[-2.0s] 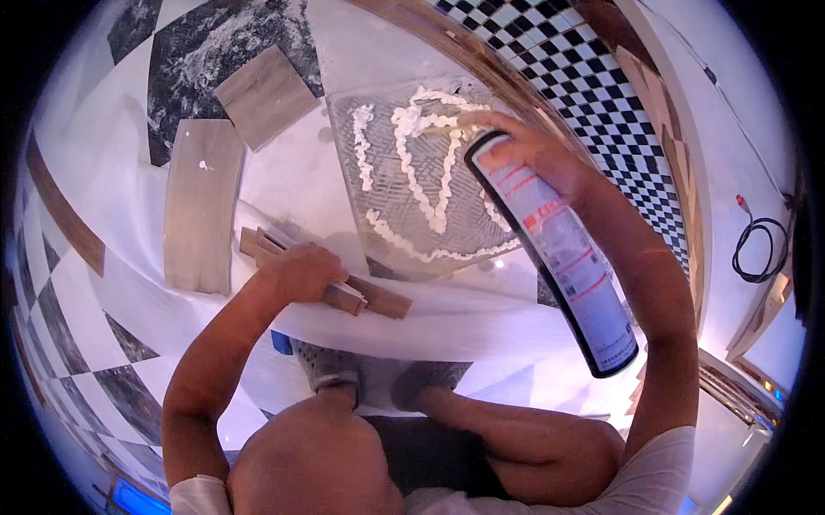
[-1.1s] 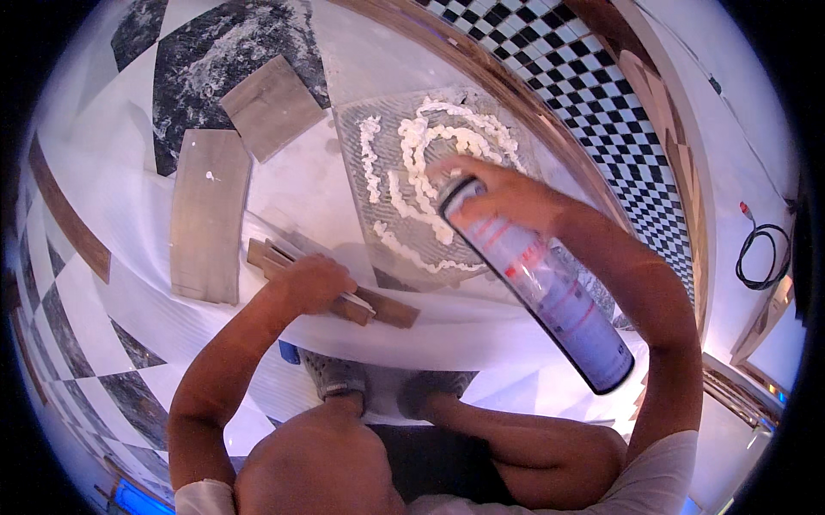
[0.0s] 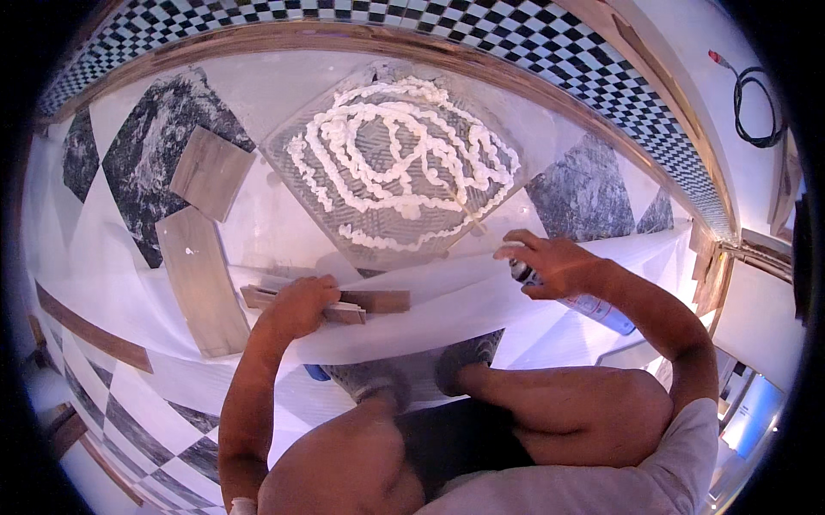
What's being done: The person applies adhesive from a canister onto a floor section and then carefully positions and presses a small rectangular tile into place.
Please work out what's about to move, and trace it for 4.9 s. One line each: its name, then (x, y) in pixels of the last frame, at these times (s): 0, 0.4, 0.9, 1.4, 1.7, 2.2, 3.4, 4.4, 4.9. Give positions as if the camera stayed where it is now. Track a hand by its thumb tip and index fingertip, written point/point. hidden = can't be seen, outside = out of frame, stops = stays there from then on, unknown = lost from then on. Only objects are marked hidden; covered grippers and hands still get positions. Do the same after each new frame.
foam adhesive canister: (580, 299) (583, 292) (575, 288) (565, 287) (596, 249) (607, 217) stops
bundle of narrow wood-look strips: (322, 303) (322, 305) (321, 308) (320, 308) (323, 306) (324, 309) (324, 320) (253, 389) (254, 396)
left hand: (319, 313)/(328, 305) (318, 315)/(326, 307) (316, 324)/(324, 309) (317, 315)/(326, 306) (317, 317)/(328, 308) (317, 324)/(325, 312) (324, 343)/(322, 319) (246, 380)/(241, 378) (220, 329)/(191, 330)
right hand: (533, 293)/(502, 253) (538, 296)/(503, 283) (527, 310)/(484, 303) (558, 302)/(518, 279) (569, 267)/(540, 261) (577, 223)/(552, 204) (568, 217)/(559, 195) (486, 267)/(473, 250) (481, 270)/(469, 252)

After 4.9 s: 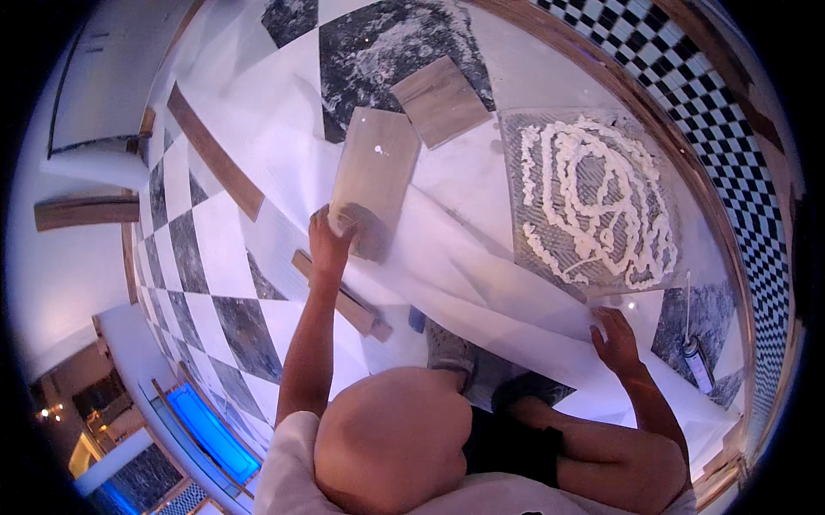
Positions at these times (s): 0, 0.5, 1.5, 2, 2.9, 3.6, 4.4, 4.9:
large rectangular wood-look tile: (374, 180) (340, 176) (607, 236) (626, 252) (623, 252) (621, 250) (615, 244) (609, 244)
white foam underlay sheet: (483, 299) (483, 299) (483, 299) (483, 299) (483, 299) (483, 299) (483, 299) (500, 332)
left hand: (356, 229)/(329, 212) (344, 201)/(329, 192) (591, 205)/(585, 194) (603, 223)/(601, 204) (569, 272)/(612, 245) (562, 273)/(606, 248) (543, 293)/(566, 262) (519, 308)/(536, 288)
right hand: (596, 332)/(597, 312) (577, 328)/(579, 308) (561, 308)/(561, 300) (575, 293)/(561, 298) (618, 271)/(644, 244) (604, 269)/(633, 235) stops

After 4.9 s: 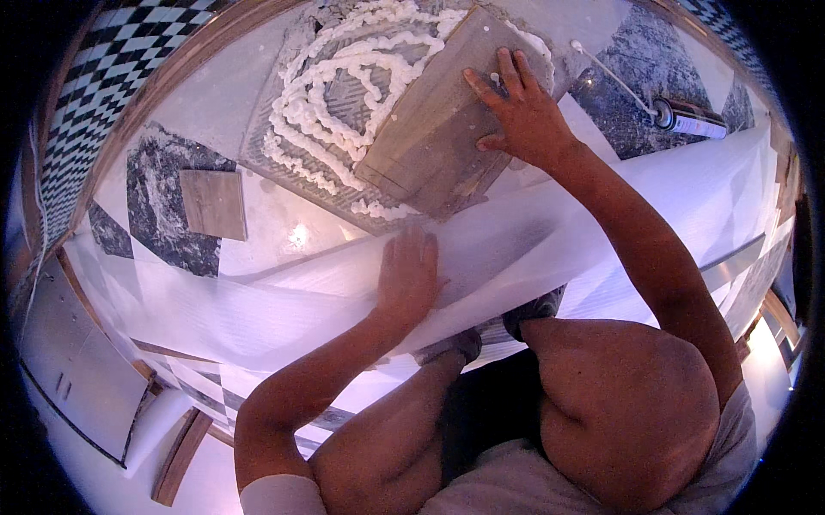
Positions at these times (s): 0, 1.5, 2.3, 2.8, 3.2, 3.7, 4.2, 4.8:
small square wood-look tile: (214, 203) (214, 203) (214, 203) (214, 203) (214, 203) (227, 188) (214, 220) (353, 65)
white foam underlay sheet: (458, 277) (420, 263) stops
left hand: (436, 264)/(430, 233) (456, 225)/(447, 162) (466, 201)/(443, 152) (297, 329)/(283, 327) (244, 349)/(235, 350) (255, 207)/(195, 181) (187, 235)/(179, 227) (293, 56)/(288, 54)
right hand: (483, 139)/(466, 72) (487, 153)/(469, 79) (492, 117)/(475, 66) (465, 215)/(455, 188) (465, 234)/(451, 209) (465, 265)/(456, 235) (454, 255)/(447, 231) (425, 134)/(428, 143)

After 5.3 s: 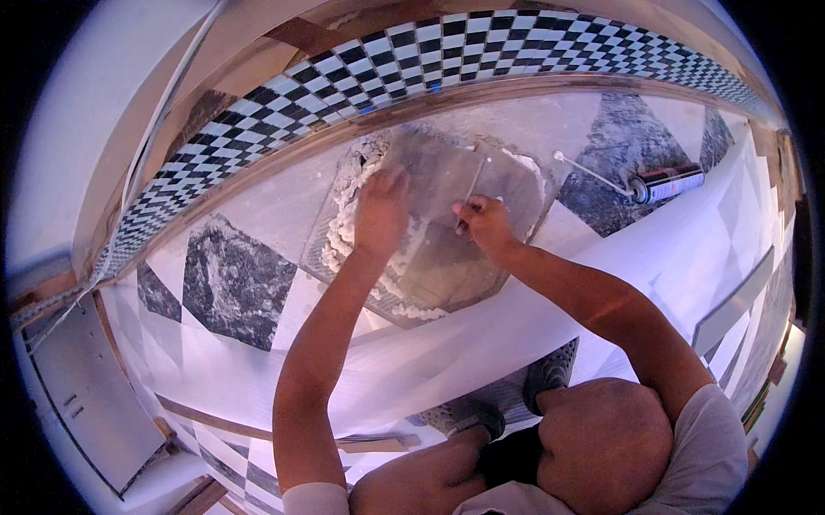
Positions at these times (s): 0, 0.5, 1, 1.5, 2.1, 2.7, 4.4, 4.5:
small square wood-look tile: (429, 178) (412, 177) (409, 175) (410, 175) (400, 174) (402, 174) stops
left hand: (408, 197)/(405, 173) (413, 211)/(420, 186) (410, 217)/(420, 192) (407, 223)/(416, 199) (379, 239)/(380, 222) (384, 259)/(385, 244) (415, 208)/(410, 181) (415, 208)/(410, 180)
right hand: (453, 207)/(455, 214) (436, 205)/(451, 218) (429, 218)/(444, 227) (437, 216)/(448, 213) (420, 223)/(434, 159) (425, 222)/(437, 161) (427, 221)/(440, 183) (429, 223)/(440, 187)

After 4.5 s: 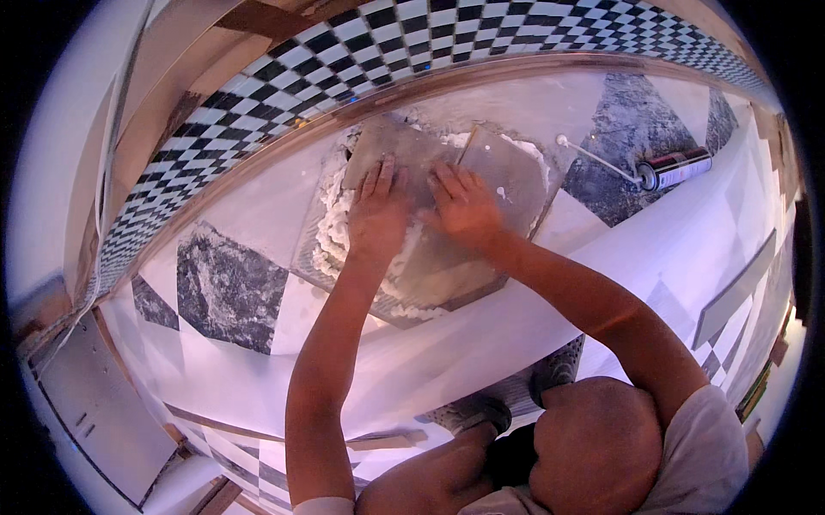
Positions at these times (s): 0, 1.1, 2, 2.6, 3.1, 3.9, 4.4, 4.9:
bundle of narrow wood-look strips: (384, 439) (384, 439) (384, 439) (384, 439) (384, 439) (358, 450) (367, 446) (368, 442)
left hand: (409, 201)/(402, 171) (411, 199)/(403, 166) (410, 183)/(406, 158) (309, 403)/(301, 392) (410, 414)/(401, 411) (387, 420)/(386, 438) (387, 423)/(391, 424) (383, 424)/(389, 429)
right hand: (425, 218)/(435, 178) (447, 225)/(436, 188) (443, 216)/(435, 182) (495, 217)/(482, 198) (498, 235)/(482, 218) (509, 234)/(499, 220) (514, 238)/(502, 226) (516, 253)/(505, 240)

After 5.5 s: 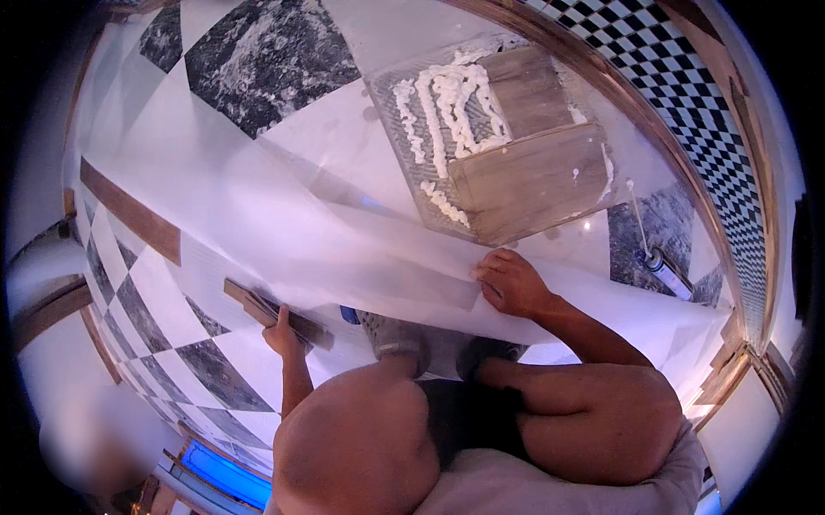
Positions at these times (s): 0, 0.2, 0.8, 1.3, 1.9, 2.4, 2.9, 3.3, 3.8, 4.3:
bundle of narrow wood-look strips: (276, 314) (280, 309) (276, 325) (342, 200) (422, 159) (416, 211) (418, 260) (421, 309) (424, 254) (428, 263)
long brown wood-look strip: hidden hidden hidden hidden hidden (427, 154) (427, 163) (459, 153) (534, 200) (545, 192)
white foam underlay sheet: (406, 273) (401, 281) (398, 279) (453, 276) stops
left hand: (284, 303)/(284, 314) (290, 301)/(289, 310) (272, 325)/(279, 325) (341, 195)/(349, 194) (439, 168)/(409, 177) (431, 231)/(399, 224) (423, 282)/(394, 268) (419, 334)/(402, 301) (416, 277)/(422, 239) (418, 280)/(429, 244)
right hand: (488, 284)/(478, 273) (483, 294)/(473, 284) (473, 288)/(468, 277) (444, 267)/(439, 252) (451, 232)/(457, 219) (460, 212)/(467, 200) (466, 229)/(469, 216) (517, 213)/(516, 201) (596, 230)/(593, 222) (592, 212)/(590, 199)

